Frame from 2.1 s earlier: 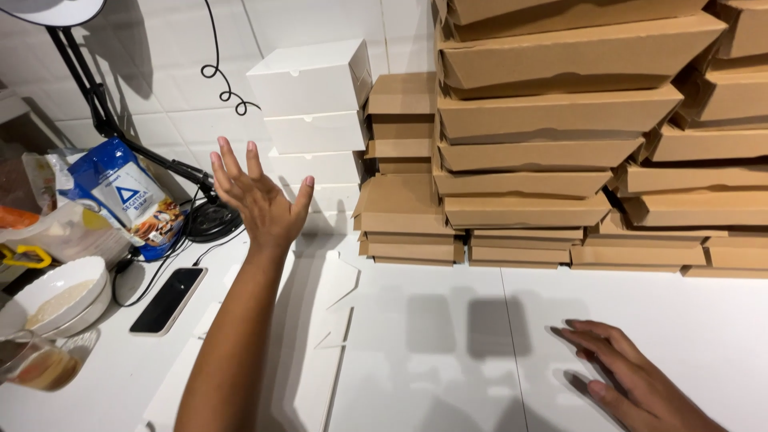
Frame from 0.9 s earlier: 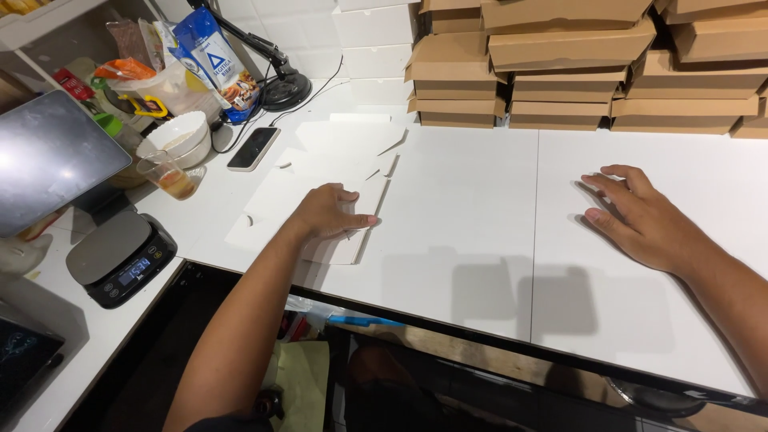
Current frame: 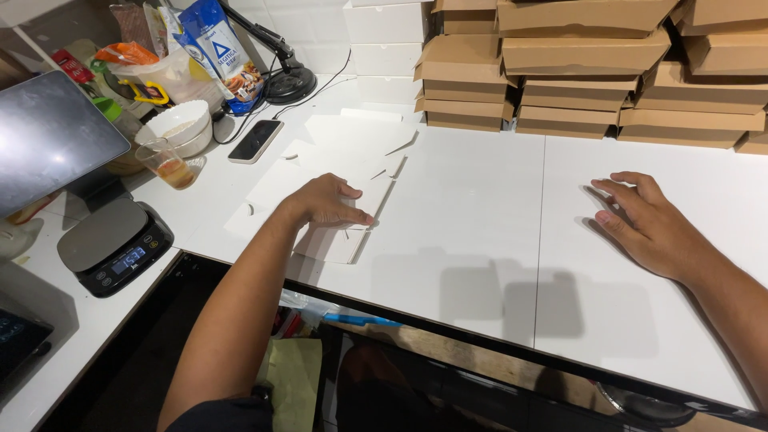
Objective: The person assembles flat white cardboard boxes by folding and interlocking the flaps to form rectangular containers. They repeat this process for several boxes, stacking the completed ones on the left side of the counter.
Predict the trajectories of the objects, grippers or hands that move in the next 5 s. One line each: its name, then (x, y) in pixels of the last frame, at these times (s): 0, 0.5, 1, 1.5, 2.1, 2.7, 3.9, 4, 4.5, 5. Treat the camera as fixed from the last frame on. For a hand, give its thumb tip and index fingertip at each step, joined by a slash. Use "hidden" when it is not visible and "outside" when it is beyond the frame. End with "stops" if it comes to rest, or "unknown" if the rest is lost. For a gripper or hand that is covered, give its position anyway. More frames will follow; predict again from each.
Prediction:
white cardboard box: (326, 182) (321, 185) (314, 184) (295, 101) (608, 218) (719, 160) (624, 175) (640, 177) (622, 173) (628, 175)
left hand: (373, 224)/(356, 198) (336, 271)/(355, 230) (308, 226)/(304, 243) (149, 113)/(171, 147) (479, 84)/(470, 125) (542, 121)/(529, 131) (554, 188)/(542, 184) (575, 189)/(566, 185) (572, 174)/(567, 182) (585, 205)/(580, 203)
right hand: (603, 215)/(598, 185) (602, 214)/(597, 185) (600, 212)/(593, 183) (604, 217)/(596, 186) outside outside (620, 199)/(613, 186) (617, 197)/(609, 187) (600, 205)/(594, 193) (591, 213)/(588, 201)

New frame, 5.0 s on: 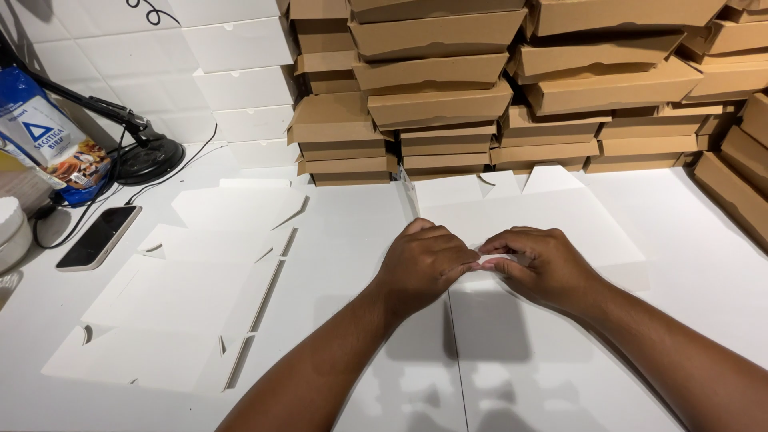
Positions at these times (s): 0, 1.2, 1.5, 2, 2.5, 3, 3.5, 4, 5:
white cardboard box: (510, 218) (520, 216) (522, 219) (527, 229) (477, 231) (447, 214) (465, 225) (472, 210) (483, 190)
left hand: (479, 261)/(474, 259) (473, 275)/(479, 253) (484, 280)/(488, 260) (493, 310)/(498, 291) (337, 195)/(346, 176) (328, 186)/(340, 184) (403, 275)/(404, 252) (423, 294)/(416, 254) (454, 233)/(444, 227)
right hand: (488, 265)/(482, 252) (531, 251)/(530, 247) (558, 271)/(541, 272) (542, 314)/(526, 305) (484, 331)/(521, 288) (476, 312)/(468, 265) (497, 304)/(498, 271) (499, 276)/(512, 262) (513, 245)/(523, 236)

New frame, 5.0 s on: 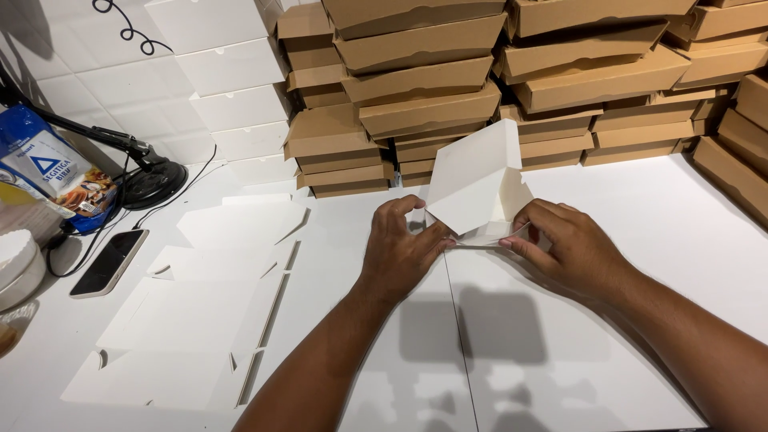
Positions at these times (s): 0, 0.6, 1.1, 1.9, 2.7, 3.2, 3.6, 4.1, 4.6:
white cardboard box: (476, 192) (480, 191) (475, 192) (478, 195) (488, 221) (482, 229) (474, 222) (477, 222) (465, 218)
left hand: (451, 236)/(441, 230) (454, 246)/(442, 239) (451, 238)/(432, 234) (449, 243)/(445, 239) (491, 295)/(472, 288) (439, 236)/(410, 218) (417, 225)/(406, 209) (413, 225)/(423, 208) (400, 221)/(407, 209)
right hand: (510, 244)/(519, 235) (504, 231)/(506, 214) (500, 242)/(483, 221) (497, 250)/(484, 237) (557, 183)/(536, 161) (559, 183)/(560, 170) (554, 191)/(523, 187) (554, 191)/(524, 202) (533, 210)/(521, 186)

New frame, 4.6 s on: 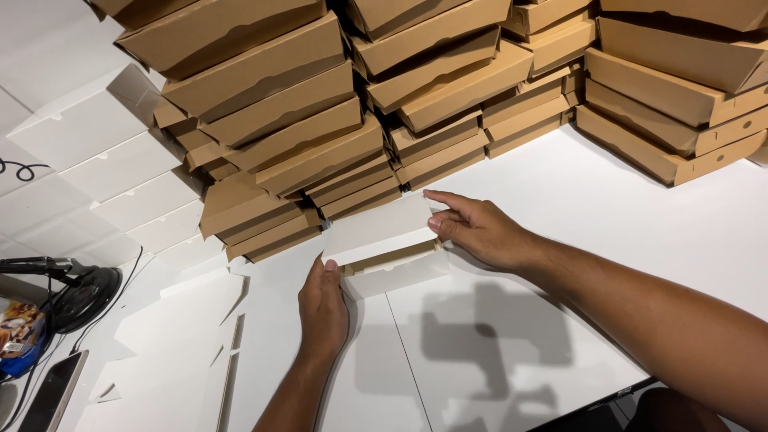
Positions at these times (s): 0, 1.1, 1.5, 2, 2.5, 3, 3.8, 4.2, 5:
white cardboard box: (384, 244) (393, 242) (394, 242) (395, 242) (380, 236) (109, 259) outside (34, 72) (19, 75)
left hand: (323, 267)/(333, 249) (340, 271)/(341, 241) (340, 272)/(344, 244) (334, 263)/(323, 249) (333, 266)/(315, 235) (49, 324)/(74, 316) outside (11, 92)/outside (223, 372)/(174, 345)
right hand: (437, 220)/(426, 199) (437, 240)/(426, 208) (442, 238)/(431, 211) (433, 222)/(428, 203) (419, 239)/(411, 195) (438, 253)/(417, 218) (443, 253)/(420, 255) (435, 256)/(411, 256) (420, 252)/(402, 256)

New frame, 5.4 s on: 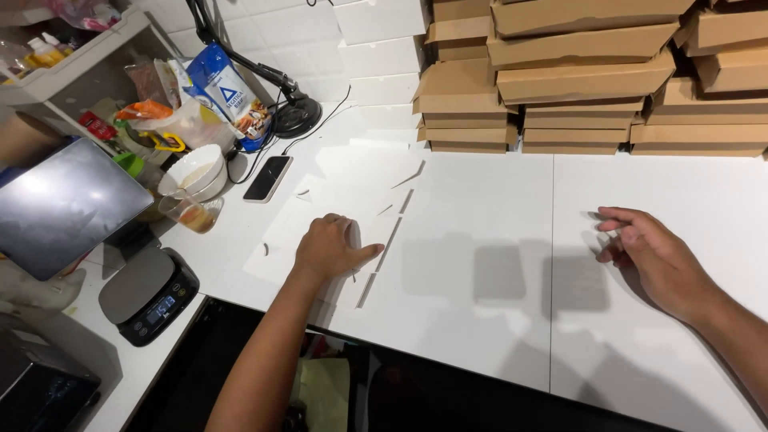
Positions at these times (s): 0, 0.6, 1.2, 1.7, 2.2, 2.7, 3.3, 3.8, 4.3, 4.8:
white cardboard box: (330, 216) (323, 217) (331, 218) (333, 207) (372, 193) (735, 339) (690, 281) (706, 266) (720, 259) (692, 241)
left hand: (380, 249)/(346, 239) (350, 235)/(332, 249) (351, 243)/(334, 247) (310, 198)/(302, 217) (338, 210)/(323, 229) (581, 348)/(578, 355) (489, 298)/(501, 251) (536, 271)/(530, 271) (616, 282)/(596, 290) (583, 263)/(578, 271)
right hand: (628, 229)/(601, 215) (630, 227)/(603, 214) (630, 229)/(604, 215) (626, 231)/(598, 218) (643, 225)/(617, 207) unknown

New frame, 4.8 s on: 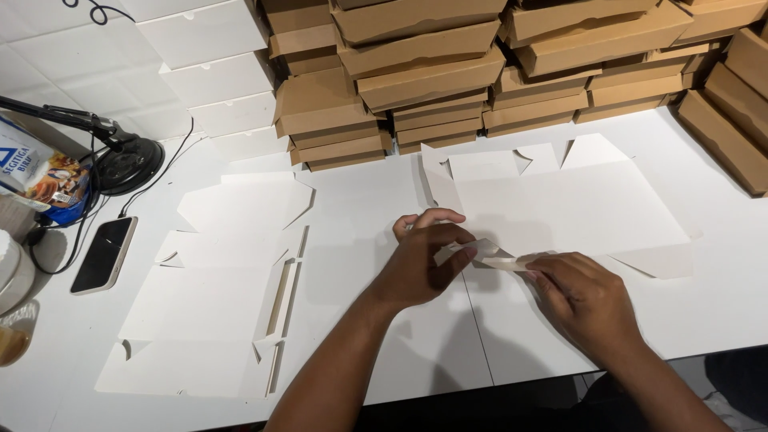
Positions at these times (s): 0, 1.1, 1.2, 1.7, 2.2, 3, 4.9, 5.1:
white cardboard box: (552, 210) (549, 213) (549, 213) (556, 215) (556, 212) (566, 207) (549, 201) (515, 196)
left hand: (475, 252)/(473, 259) (482, 256)/(477, 256) (482, 258)/(478, 257) (484, 267)/(492, 259) (482, 267)/(503, 252) (485, 270)/(506, 254) (470, 265)/(481, 249) (517, 289)/(530, 261)
right hand: (532, 275)/(528, 267) (524, 264)/(516, 254) (524, 264)/(516, 255) (520, 265)/(510, 254) (604, 289)/(589, 265) (576, 257)/(559, 264) unknown

